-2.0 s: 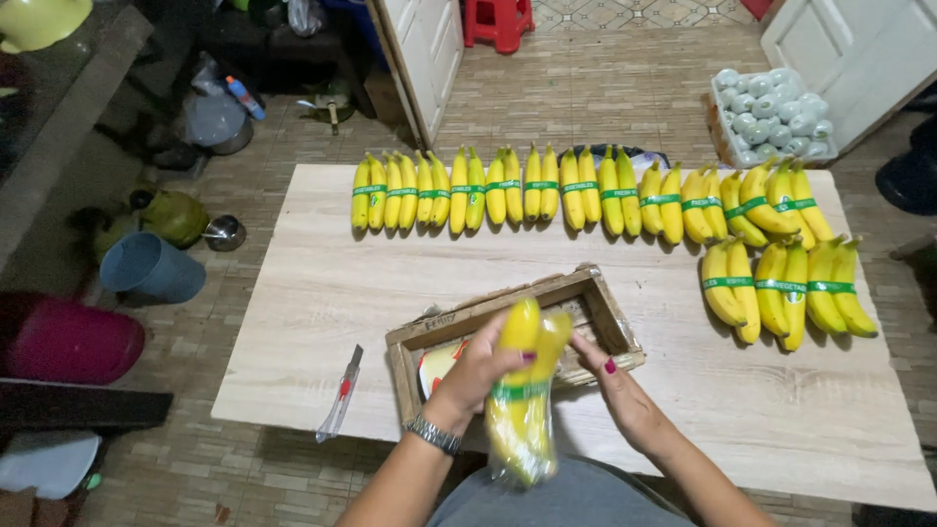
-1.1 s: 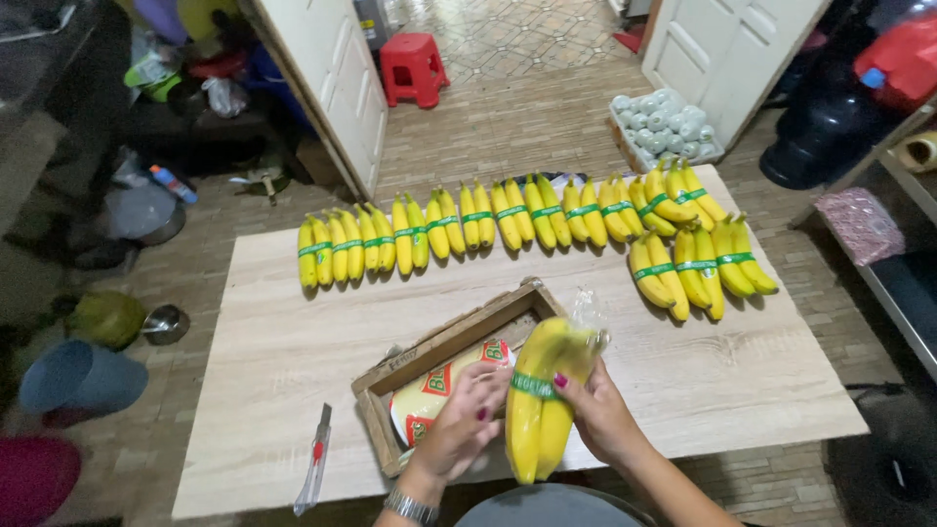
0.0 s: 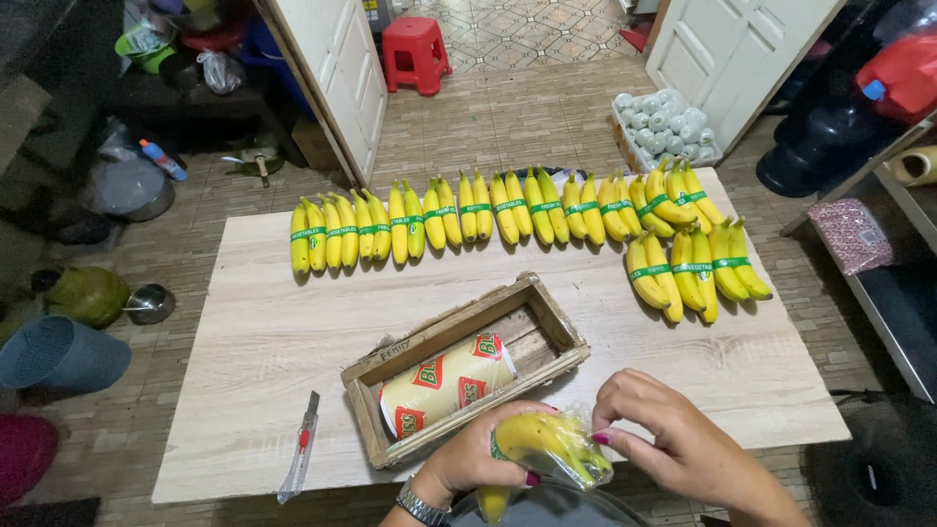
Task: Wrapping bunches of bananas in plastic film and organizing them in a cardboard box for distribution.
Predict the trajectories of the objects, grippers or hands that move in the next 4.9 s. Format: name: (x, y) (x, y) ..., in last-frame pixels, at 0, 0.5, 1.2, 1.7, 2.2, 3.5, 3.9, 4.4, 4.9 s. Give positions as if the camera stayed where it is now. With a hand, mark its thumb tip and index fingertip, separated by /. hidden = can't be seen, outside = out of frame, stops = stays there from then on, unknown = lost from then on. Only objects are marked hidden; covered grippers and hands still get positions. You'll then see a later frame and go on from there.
plastic-wrapped banana bunch with green band: (537, 452) (531, 460) (525, 458) (524, 465) (527, 467) (501, 442) (499, 443) (484, 438) (464, 444)
left hand: (537, 482)/(555, 414) (531, 487)/(551, 420) (521, 486)/(541, 417) (515, 496)/(546, 430) (526, 496)/(553, 432) (490, 437)/(538, 427) (484, 426)/(534, 406) (471, 423)/(517, 402) (456, 428)/(491, 409)
right hand: (597, 432)/(599, 439) (590, 473)/(576, 379) (627, 487)/(598, 409) (610, 468)/(594, 463) (590, 449)/(586, 435) (530, 387)/(522, 382) (532, 386)/(521, 390) (554, 408)/(526, 375) (482, 438)/(499, 370)

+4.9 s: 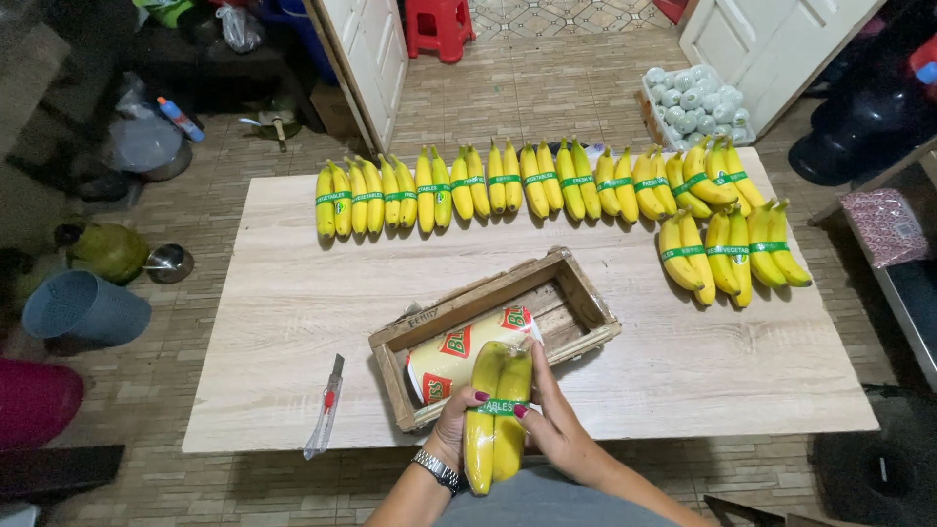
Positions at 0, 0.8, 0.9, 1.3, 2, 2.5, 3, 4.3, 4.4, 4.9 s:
plastic-wrapped banana bunch with green band: (498, 411) (468, 452) (469, 463) (465, 484) (441, 478) (451, 480) (456, 481) (434, 463) (434, 466) (447, 494)
left hand: (489, 396)/(523, 380) (458, 439)/(522, 434) (460, 460)/(524, 457) (450, 475)/(503, 439) (432, 477)/(496, 431) (435, 476)/(499, 436) (436, 484)/(514, 436) (421, 453)/(501, 412) (420, 457)/(506, 417) (439, 491)/(505, 472)
right hand: (520, 406)/(537, 340) (530, 397)/(524, 402) (529, 412)/(531, 421) (491, 445)/(512, 426) (515, 482)/(504, 465) (540, 458)/(527, 458) (508, 454)/(515, 462) (494, 416)/(488, 427) (485, 419)/(482, 431) (484, 468)/(470, 462)

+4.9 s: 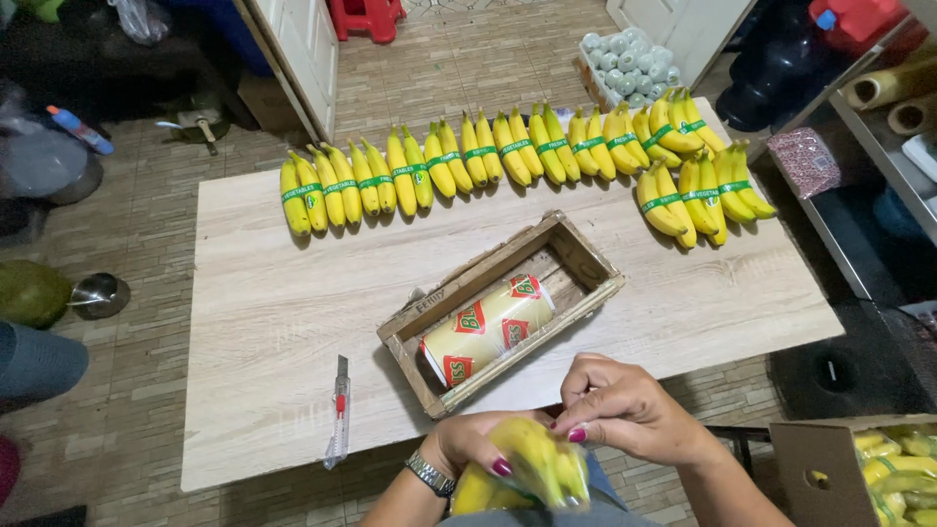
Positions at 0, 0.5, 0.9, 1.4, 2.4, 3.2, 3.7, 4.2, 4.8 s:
plastic-wrapped banana bunch with green band: (521, 468) (530, 493) (523, 490) (514, 472) (507, 464) (517, 462) (521, 486) (506, 477) (516, 490)
left hand: (503, 468)/(558, 437) (510, 501)/(566, 439) (498, 490)/(562, 471) (490, 466)/(550, 450) (483, 459)/(542, 443) (498, 455)/(547, 440) (493, 480)/(551, 464) (479, 469)/(539, 458) (497, 485)/(558, 458)
right hand: (570, 432)/(552, 430) (538, 472)/(530, 473) (579, 419)/(557, 413) (589, 473)/(559, 453) (585, 464)/(571, 468) (580, 428)/(575, 438) (561, 429)/(561, 431) (582, 472)/(556, 440) (560, 459)/(564, 473)

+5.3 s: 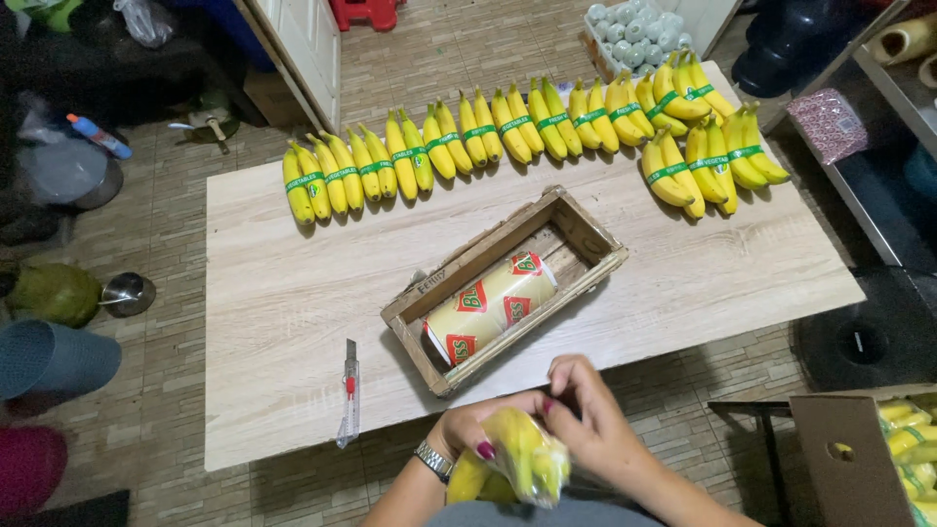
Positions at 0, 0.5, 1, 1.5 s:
plastic-wrapped banana bunch with green band: (509, 460) (516, 411) (638, 342) (885, 369)
left hand: (492, 452)/(554, 420) (501, 384)/(566, 378) (628, 314)/(634, 304) outside/(857, 311)
right hand: (550, 404)/(558, 397) (580, 375)/(567, 315) (646, 363)/(621, 338) (876, 384)/(827, 380)

